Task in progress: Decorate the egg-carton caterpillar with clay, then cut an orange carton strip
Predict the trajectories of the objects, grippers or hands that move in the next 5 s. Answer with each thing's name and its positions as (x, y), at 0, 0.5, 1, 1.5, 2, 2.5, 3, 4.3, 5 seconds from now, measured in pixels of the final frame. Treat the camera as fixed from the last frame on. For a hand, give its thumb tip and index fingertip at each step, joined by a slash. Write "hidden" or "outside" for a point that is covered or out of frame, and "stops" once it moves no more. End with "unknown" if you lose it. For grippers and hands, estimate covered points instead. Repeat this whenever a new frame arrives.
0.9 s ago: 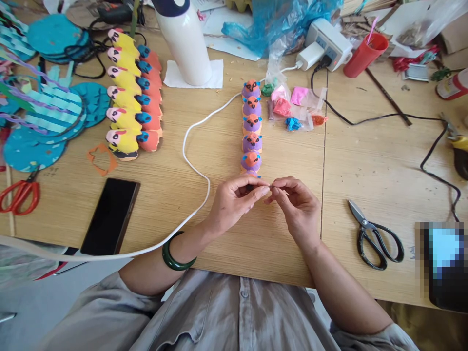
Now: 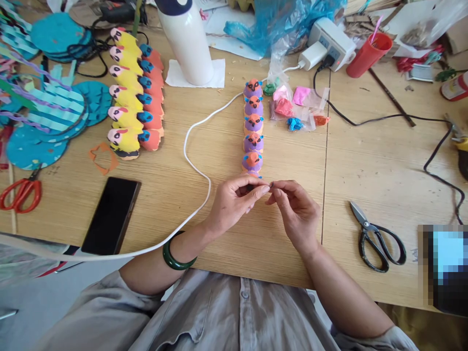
left hand: (270, 187)/(269, 190) (269, 189)/(271, 190) (270, 189)/(273, 189) (270, 190)/(276, 188) (271, 191)/(271, 193) (270, 187)/(270, 195) (272, 187)/(266, 205) (269, 190)/(275, 191) (265, 183)/(271, 180)
right hand: (274, 192)/(271, 186) (274, 192)/(270, 187) (275, 193)/(270, 188) (275, 193)/(271, 188) (272, 195)/(269, 190) (274, 193)/(270, 188) (276, 193)/(270, 189) (276, 185)/(269, 200) (277, 184)/(271, 186)

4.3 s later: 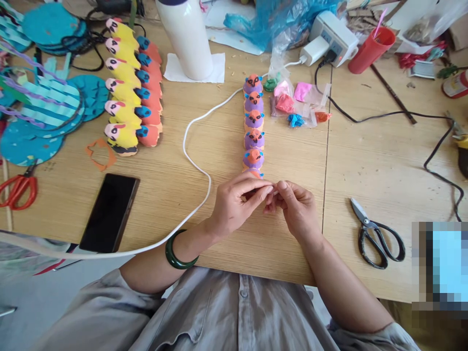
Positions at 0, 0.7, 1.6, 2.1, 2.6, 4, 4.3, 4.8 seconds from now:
left hand: (271, 186)/(277, 188) (267, 179)/(272, 177) (270, 184)/(272, 184) (271, 183)/(276, 182) (272, 183)/(277, 186) (262, 176)/(268, 173) stops
right hand: (278, 181)/(270, 197) (278, 181)/(272, 183) (276, 180)/(267, 195) (273, 185)/(266, 197) (273, 185)/(265, 197) (283, 176)/(278, 192) (279, 180)/(276, 193) (280, 178)/(276, 195)

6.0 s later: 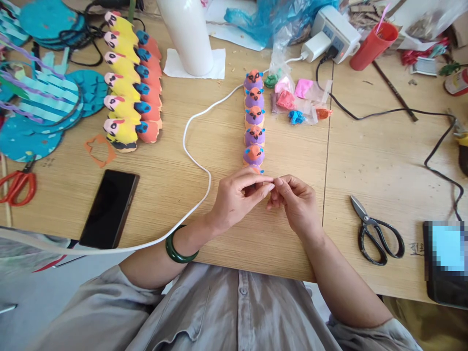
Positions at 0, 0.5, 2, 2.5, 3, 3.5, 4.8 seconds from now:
left hand: (274, 185)/(277, 182) (268, 177)/(273, 175) (269, 176)/(273, 175) (272, 180)/(275, 180) (265, 172)/(266, 174) (270, 177)/(270, 180) (273, 179)/(269, 187)
right hand: (276, 178)/(274, 191) (282, 173)/(277, 188) (278, 176)/(276, 187) (276, 178)/(274, 189) (278, 176)/(270, 187) (275, 180)/(274, 179) (274, 186)/(271, 182)

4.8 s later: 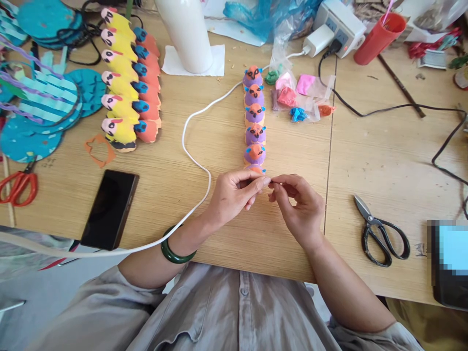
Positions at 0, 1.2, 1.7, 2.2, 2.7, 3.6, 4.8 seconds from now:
small piece of black clay: (271, 181) (273, 180) (274, 180) (254, 158) (251, 153) (251, 150) hidden
left hand: (273, 178)/(269, 187) (274, 178)/(266, 200) (272, 181)/(274, 180) (254, 159)/(253, 161) (252, 154)/(250, 156) (252, 152)/(250, 147) (247, 148)/(248, 143)
right hand: (274, 186)/(271, 182) (274, 184)/(273, 181) (274, 182)/(274, 183) (277, 174)/(272, 180) (274, 175)/(270, 181) stops

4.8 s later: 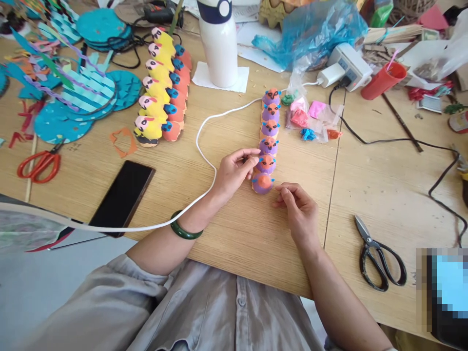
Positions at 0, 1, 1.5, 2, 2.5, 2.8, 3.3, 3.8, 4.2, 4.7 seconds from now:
small piece of black clay: hidden (282, 191) (285, 192) (284, 192) (284, 191) (283, 191) (280, 192) (279, 192) (292, 187) (294, 200)
left hand: (260, 158)/(261, 154) (278, 187)/(291, 171) (284, 196)/(291, 188) (282, 195)/(288, 189) (283, 194)/(289, 187) (281, 194)/(286, 188) (281, 194)/(289, 189) (280, 194)/(288, 191) (274, 179)/(280, 165) (286, 202)/(295, 204)
right hand: (282, 186)/(277, 191) (283, 194)/(282, 195) (289, 192)/(283, 197) (288, 191)/(281, 199) (289, 192)/(284, 195) (294, 188)/(284, 198) (288, 190)/(282, 197) (285, 191)/(281, 198) (300, 183)/(288, 189) (299, 185)/(292, 196)

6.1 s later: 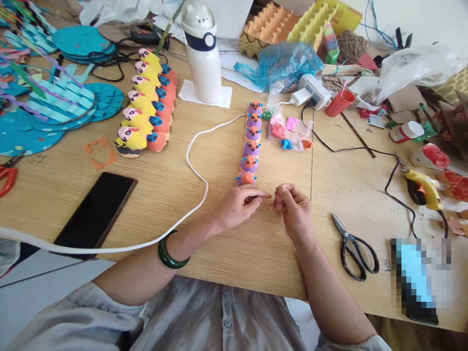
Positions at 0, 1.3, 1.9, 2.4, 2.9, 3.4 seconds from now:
left hand: (263, 199)/(273, 199) (262, 191)/(269, 192) (268, 208)/(276, 210) (266, 193)/(272, 192) (273, 196)/(276, 200) (270, 194)/(271, 196)
right hand: (281, 186)/(278, 196) (280, 187)/(274, 202) (281, 184)/(277, 197) (280, 186)/(273, 203) (276, 188)/(269, 206) (275, 189)/(264, 205)

